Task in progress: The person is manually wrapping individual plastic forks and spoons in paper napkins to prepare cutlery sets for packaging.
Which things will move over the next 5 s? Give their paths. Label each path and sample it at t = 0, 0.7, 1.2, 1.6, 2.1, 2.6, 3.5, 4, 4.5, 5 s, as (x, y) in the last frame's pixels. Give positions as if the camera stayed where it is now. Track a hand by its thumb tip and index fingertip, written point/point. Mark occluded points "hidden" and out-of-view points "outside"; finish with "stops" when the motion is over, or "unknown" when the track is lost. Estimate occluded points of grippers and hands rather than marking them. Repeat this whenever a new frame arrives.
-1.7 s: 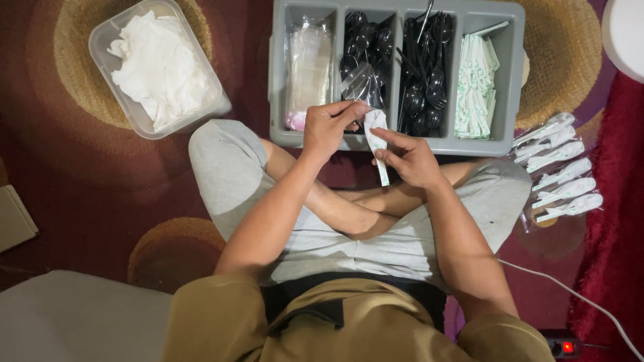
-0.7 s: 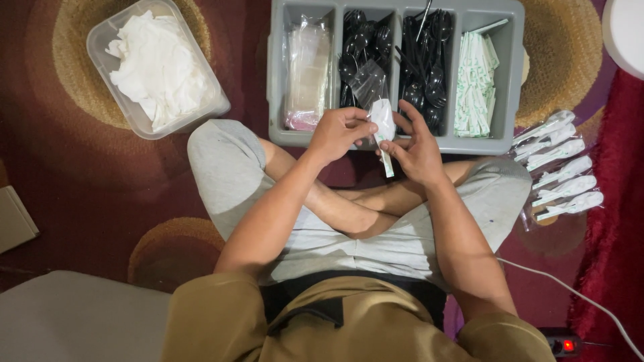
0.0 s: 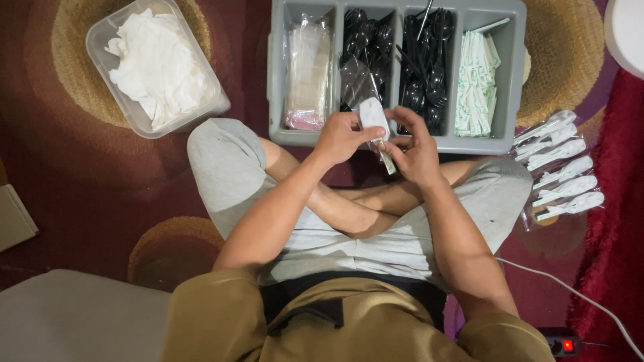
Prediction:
napkin-wrapped cutlery set: (375, 123) (362, 104) (365, 98) (364, 98) (355, 91) (352, 90) (339, 97) (351, 98) (384, 135) (412, 117)
clear plastic sleeve: (364, 97) (357, 94) (363, 88) (363, 91) (357, 94) (356, 96) (353, 109) (361, 116) (382, 154) (402, 133)
left hand: (384, 132)/(378, 127) (377, 107)/(364, 116) (384, 126)/(371, 129) (379, 113)/(368, 117) (371, 105)/(363, 112) (380, 118)/(373, 122) (375, 120)/(369, 123) (376, 131)/(372, 120) (387, 174)/(382, 168) (385, 159)/(381, 167)
right hand: (381, 145)/(400, 108) (390, 136)/(391, 132) (392, 132)/(394, 129) (390, 133)/(391, 128) (387, 134)/(387, 126) (385, 132)/(385, 125) (388, 131)/(392, 126) (394, 132)/(398, 128) (391, 145)/(389, 122) (404, 126)/(420, 102)

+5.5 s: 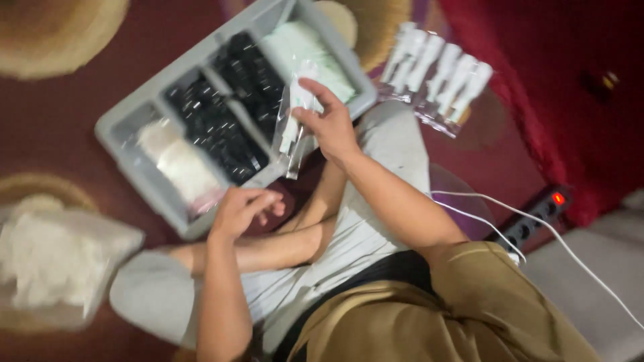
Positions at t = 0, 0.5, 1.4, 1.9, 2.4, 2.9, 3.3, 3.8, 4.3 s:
napkin-wrapped cutlery set: (300, 106) (483, 86) (484, 95) stops
clear plastic sleeve: (296, 122) (470, 98) (480, 106) stops
white paper napkin: hidden hidden hidden hidden hidden hidden (3, 268) (209, 170) (252, 174)
left hand: (275, 194)/(282, 200) (292, 209)/(283, 222) (284, 219)/(276, 231) (166, 222)/(171, 220) (55, 266)/(54, 267) (34, 267)/(51, 270) outside (194, 170)/(194, 165) (237, 170)/(241, 166)
right hand: (293, 111)/(306, 81) (480, 93)/(509, 69) (408, 82)/(413, 62) (256, 210)/(246, 202) (261, 168)/(260, 164) (262, 169)/(261, 165) (266, 170)/(263, 165) (229, 197)/(221, 144) (253, 168)/(254, 163)

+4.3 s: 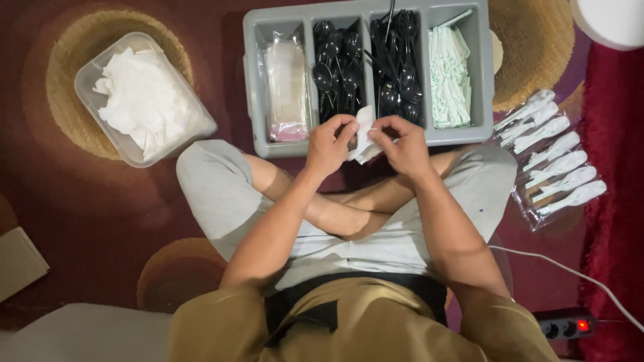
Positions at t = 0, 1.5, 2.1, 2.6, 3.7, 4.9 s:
white paper napkin: (364, 136) (357, 123) (378, 123) (387, 111) (388, 105) (386, 116)
black plastic fork: hidden hidden hidden hidden (382, 125) (375, 137)
left hand: (354, 125)/(358, 124) (336, 114)/(340, 120) (354, 125)/(354, 127) (339, 113)/(327, 114) (373, 140)/(372, 134) (377, 142)/(370, 130)
right hand: (369, 131)/(373, 128) (373, 148)/(364, 133) (393, 112)/(402, 89) (395, 113)/(417, 84) (397, 109)/(414, 84) (389, 118)/(404, 86)

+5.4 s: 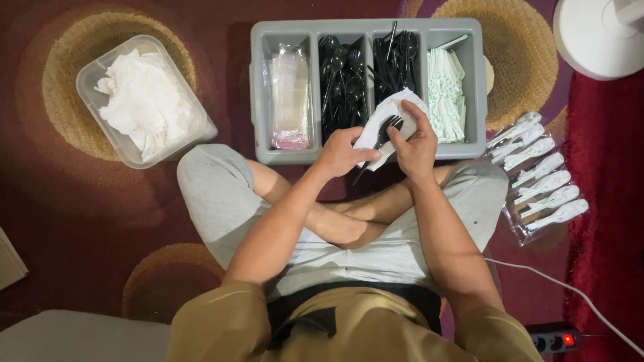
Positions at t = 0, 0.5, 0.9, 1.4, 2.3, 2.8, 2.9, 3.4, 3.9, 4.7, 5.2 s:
white paper napkin: (389, 125) (393, 121) (397, 115) (375, 120) (369, 109) (371, 110) (374, 110) (360, 123) (363, 126) (359, 129) (357, 134)
black plastic fork: (379, 145) (380, 144) (378, 144) (364, 144) (359, 134) (362, 133) (364, 133) (357, 140) stops
left hand: (378, 156)/(373, 144) (377, 155)/(374, 147) (375, 156)/(372, 146) (371, 139)/(366, 131) (364, 131)/(359, 123) (371, 134)/(355, 117) (371, 127)/(357, 119) (347, 114)/(342, 110) (352, 117)/(350, 113) (352, 123)/(351, 115) (352, 126)/(353, 118)
right hand: (392, 127)/(409, 100) (398, 123)/(409, 99) (400, 130)/(405, 107) (372, 147)/(368, 133) (365, 149)/(365, 120) (370, 147)/(367, 124) (368, 144)/(369, 122) (357, 154)/(354, 133) (357, 156)/(352, 135) (360, 158)/(356, 135) (361, 155)/(376, 103)

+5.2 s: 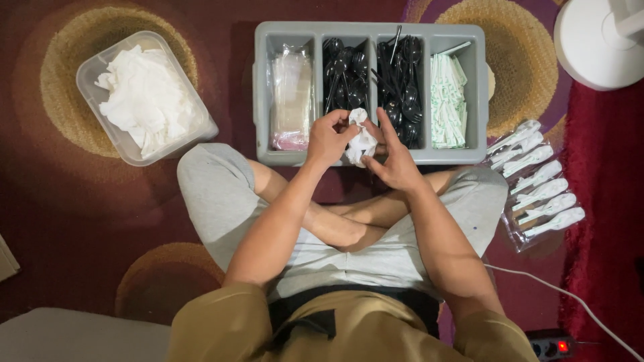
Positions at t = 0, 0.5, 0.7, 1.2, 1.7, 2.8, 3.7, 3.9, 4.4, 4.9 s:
white paper napkin: (360, 137) (358, 133) (360, 136) (369, 127) (382, 118) (390, 112) (376, 119) (377, 119) (378, 121) (400, 110)
black plastic fork: (362, 147) (360, 143) (361, 145) (370, 138) (378, 131) (383, 127) (374, 134) (373, 134) (375, 135) (391, 124)
left hand: (355, 128)/(356, 120) (353, 116)/(353, 117) (356, 118)/(355, 117) (369, 130)/(356, 115) (369, 139)/(372, 134) (382, 150)/(375, 144) (368, 130)/(371, 123) (365, 131)/(368, 125) (371, 134)/(373, 132) (387, 148)/(380, 129)
right hand: (364, 158)/(381, 106) (364, 152)/(379, 109) (363, 154)/(367, 121) (368, 151)/(372, 118) (382, 148)/(388, 107) (383, 133)/(396, 107) (371, 142)/(379, 112) (368, 142)/(379, 110) (369, 143)/(381, 110) (391, 132)/(410, 105)

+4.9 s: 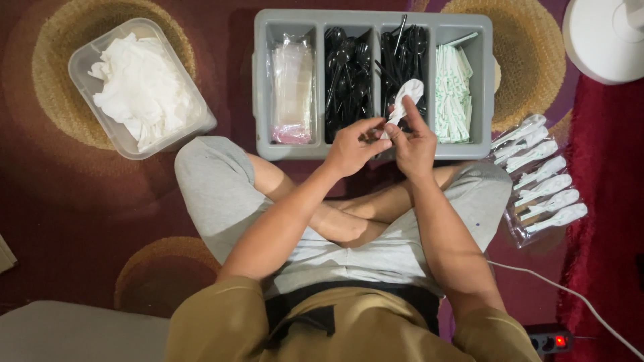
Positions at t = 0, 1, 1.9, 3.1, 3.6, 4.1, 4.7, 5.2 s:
white paper napkin: (404, 104) (397, 105) (395, 106) (410, 101) (545, 104) (573, 122) (564, 112) (434, 97)
black plastic fork: (394, 118) (389, 119) (387, 120) (402, 113) (528, 109) (557, 125) (546, 119) (426, 109)
green-and-white wrapped toothpick: hidden hidden hidden hidden hidden hidden (478, 95) (392, 132)
left hand: (390, 143)/(383, 122) (375, 132)/(373, 126) (374, 132)/(378, 127) (352, 115)/(351, 116) (367, 121)/(371, 124) (438, 106)/(447, 108) (489, 103)/(492, 105) (394, 124)/(393, 111)
right hand: (394, 126)/(414, 98) (382, 130)/(401, 99) (382, 133)/(401, 100) (398, 123)/(426, 93) (515, 114)/(561, 102) (541, 127)/(584, 121) (535, 118)/(572, 110) (420, 125)/(448, 90)

